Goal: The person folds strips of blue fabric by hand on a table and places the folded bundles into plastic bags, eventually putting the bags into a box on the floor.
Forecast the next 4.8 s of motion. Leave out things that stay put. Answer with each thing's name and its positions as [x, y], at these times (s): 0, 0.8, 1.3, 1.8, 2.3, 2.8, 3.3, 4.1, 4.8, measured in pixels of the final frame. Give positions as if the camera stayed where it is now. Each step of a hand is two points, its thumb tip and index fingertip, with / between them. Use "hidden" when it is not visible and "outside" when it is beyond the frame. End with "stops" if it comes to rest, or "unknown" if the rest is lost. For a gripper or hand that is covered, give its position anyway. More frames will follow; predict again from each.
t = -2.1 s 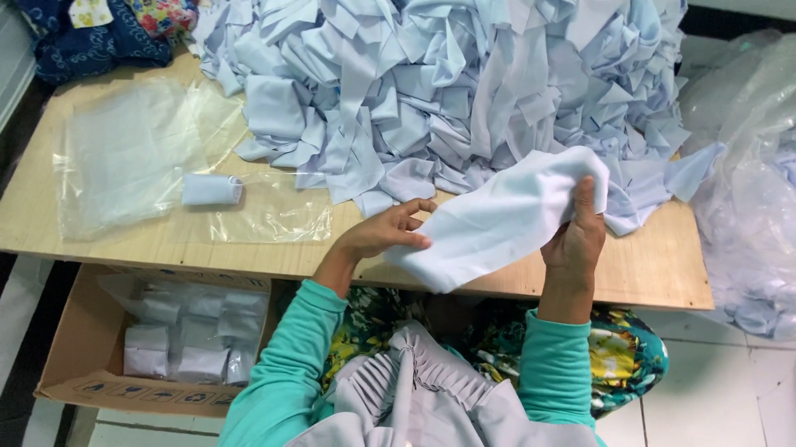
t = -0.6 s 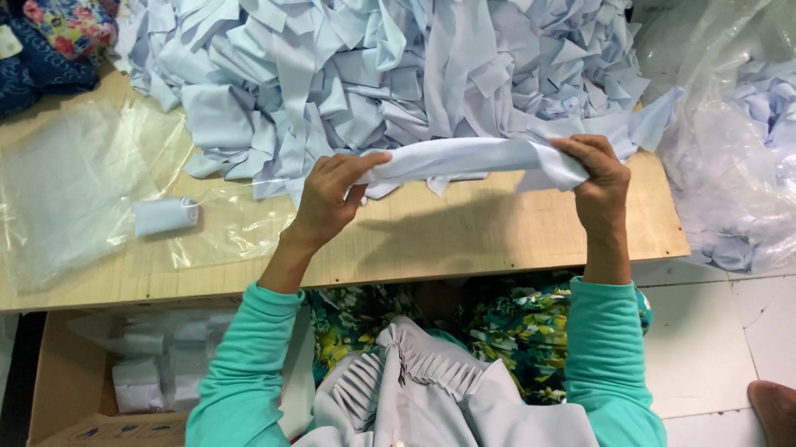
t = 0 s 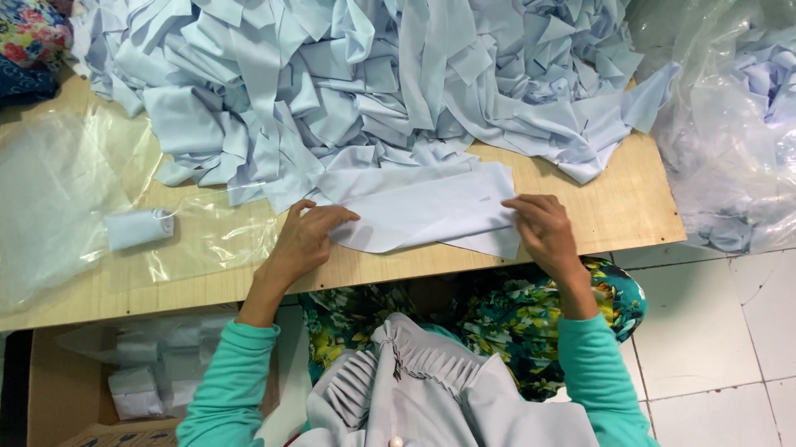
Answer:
light blue fabric strip: [423, 209] [423, 214] [419, 217] [429, 213] [431, 215] [441, 210] [446, 206] stops
left hand: [322, 230]/[356, 218] [336, 205]/[335, 202] [335, 199]/[332, 197] [343, 208]/[333, 200] [352, 212]/[339, 210] [355, 193]/[342, 194] [345, 193]/[347, 184] [355, 207]/[356, 191] [357, 204]/[359, 191]
right hand: [518, 215]/[505, 204] [515, 231]/[512, 224] [492, 195]/[503, 189] [518, 180]/[526, 157] [514, 180]/[519, 174] [511, 179]/[519, 165] [527, 164]/[533, 139] [533, 169]/[547, 165] [527, 174]/[536, 172]

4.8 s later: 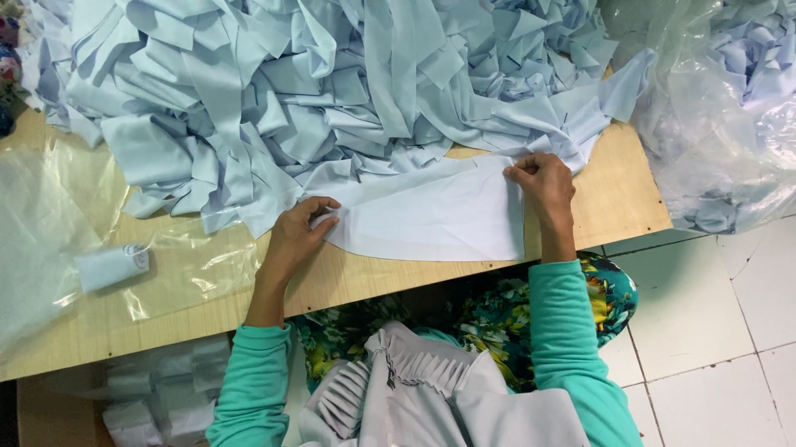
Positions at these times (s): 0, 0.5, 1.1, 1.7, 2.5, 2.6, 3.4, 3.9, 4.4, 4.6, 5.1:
light blue fabric strip: [430, 214] [433, 208] [428, 214] [433, 201] [441, 192] [441, 190] [426, 192] [437, 220] [436, 220] [433, 221] [428, 225]
left hand: [335, 220]/[336, 207] [338, 219]/[340, 207] [316, 216]/[317, 205] [439, 247]/[433, 235] [414, 203]/[410, 202] [409, 202]/[409, 196] [435, 217]/[444, 202] [443, 249]/[450, 236] [416, 237]/[423, 228] [353, 229]/[357, 224] [356, 265]/[351, 262]
right hand: [508, 173]/[517, 170] [515, 163]/[523, 153] [512, 163]/[520, 154] [487, 237]/[489, 232] [501, 190]/[495, 158] [510, 182]/[504, 151] [510, 183]/[516, 148] [518, 216]/[523, 199] [467, 228]/[463, 217] stops

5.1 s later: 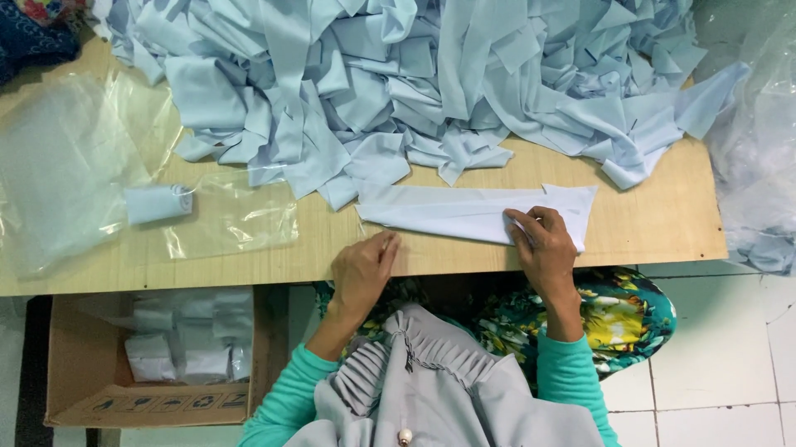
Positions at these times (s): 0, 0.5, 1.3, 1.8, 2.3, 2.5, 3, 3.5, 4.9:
light blue fabric strip: [473, 214] [474, 213] [481, 216] [498, 216] [526, 215] [528, 218] [523, 214] [522, 212] [529, 223]
left hand: [396, 242]/[391, 238] [402, 221]/[390, 233] [403, 219]/[391, 227] [455, 214]/[439, 219] [516, 247]/[514, 219] [511, 251]/[514, 216] [510, 250]/[516, 219] [506, 254]/[517, 224] [480, 256]/[480, 251]
right hand: [512, 226]/[511, 214] [510, 228]/[507, 213] [508, 229]/[507, 213] [497, 236]/[505, 213] [522, 233]/[517, 217] [553, 222]/[554, 188] [542, 223]/[551, 183] [552, 212]/[546, 205] [539, 252]/[524, 238]

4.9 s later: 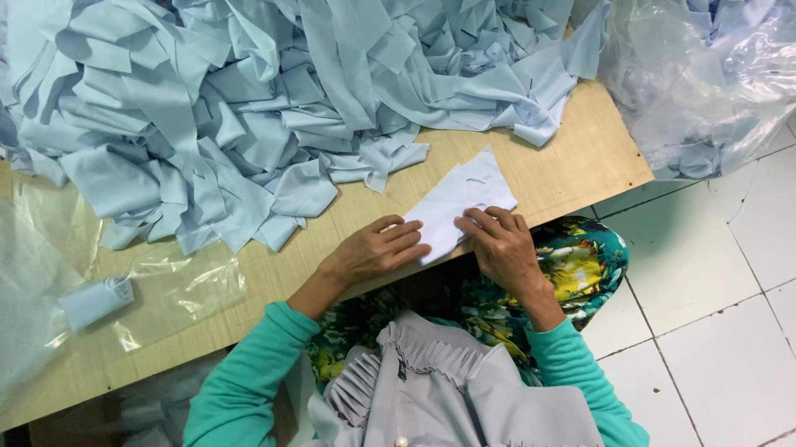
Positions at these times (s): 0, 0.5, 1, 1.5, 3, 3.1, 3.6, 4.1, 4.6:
light blue fabric strip: [458, 206] [465, 211] [469, 213] [472, 208] [469, 198] [469, 197] [471, 194] [468, 192] [444, 196]
left hand: [422, 252]/[422, 247] [448, 266]/[456, 261] [448, 243]/[450, 233] [454, 224]/[456, 217] [453, 212]/[460, 210] [451, 215]/[459, 210] [452, 213]/[462, 202] [451, 177]/[450, 163] [457, 202]/[447, 213]
right hand: [476, 230]/[458, 222] [457, 277]/[458, 246] [471, 258]/[468, 252] [469, 245]/[474, 234] [480, 218]/[483, 213] [472, 226]/[483, 213] [485, 218]/[489, 209] [491, 182]/[495, 178] [468, 195]/[469, 196]

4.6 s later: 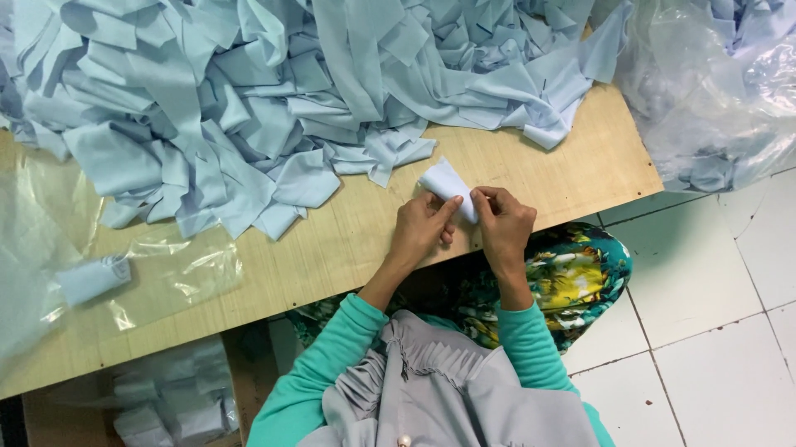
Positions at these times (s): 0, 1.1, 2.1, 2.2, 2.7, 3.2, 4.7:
light blue fabric strip: [449, 190] [214, 285] [243, 226] [246, 226] [279, 187] [289, 194] [259, 261]
clear plastic bag with fabric roll: [152, 281] [152, 281] [148, 278] [150, 278] [193, 267] [216, 264] [212, 264]
left hand: [462, 197]/[451, 208] [236, 281]/[228, 264] [213, 264]/[210, 264] [213, 263]/[212, 264] [257, 247]/[257, 247] [280, 234]/[276, 233] [278, 237]/[270, 233]
right hand: [474, 191]/[475, 192] [230, 276]/[210, 260] [242, 215]/[243, 206] [245, 216]/[248, 207] [283, 193]/[292, 182] [297, 198]/[317, 192] [292, 237]/[285, 231]

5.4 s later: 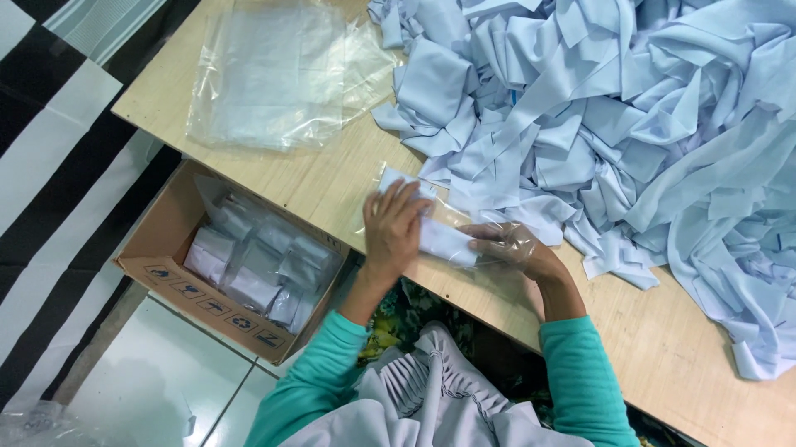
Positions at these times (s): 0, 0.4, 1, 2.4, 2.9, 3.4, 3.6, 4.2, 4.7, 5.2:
light blue fabric strip: [448, 242] [435, 241] [409, 229] [459, 235] [505, 219] [483, 237] [480, 238] [486, 243] [495, 248] [493, 257]
clear plastic bag with fabric roll: [442, 227] [441, 228] [443, 231] [480, 206] [509, 206] [491, 206] [487, 210] [490, 218] [497, 225] [492, 232]
left hand: [416, 208]/[430, 204] [431, 222]/[433, 193] [439, 230]/[432, 192] [468, 225]/[470, 196] [491, 192]/[497, 188] [459, 219]/[461, 224] [453, 223]/[453, 220] [455, 228]/[473, 218] [448, 253]/[499, 225] [467, 239]/[479, 232]
right hand: [471, 251]/[468, 239] [460, 247]/[447, 232] [436, 243]/[414, 220] [482, 233]/[491, 210] [537, 211]/[538, 199] [513, 233]/[500, 238] [509, 237]/[513, 227] [519, 253]/[512, 227] [522, 258]/[522, 227] [523, 264]/[517, 241]

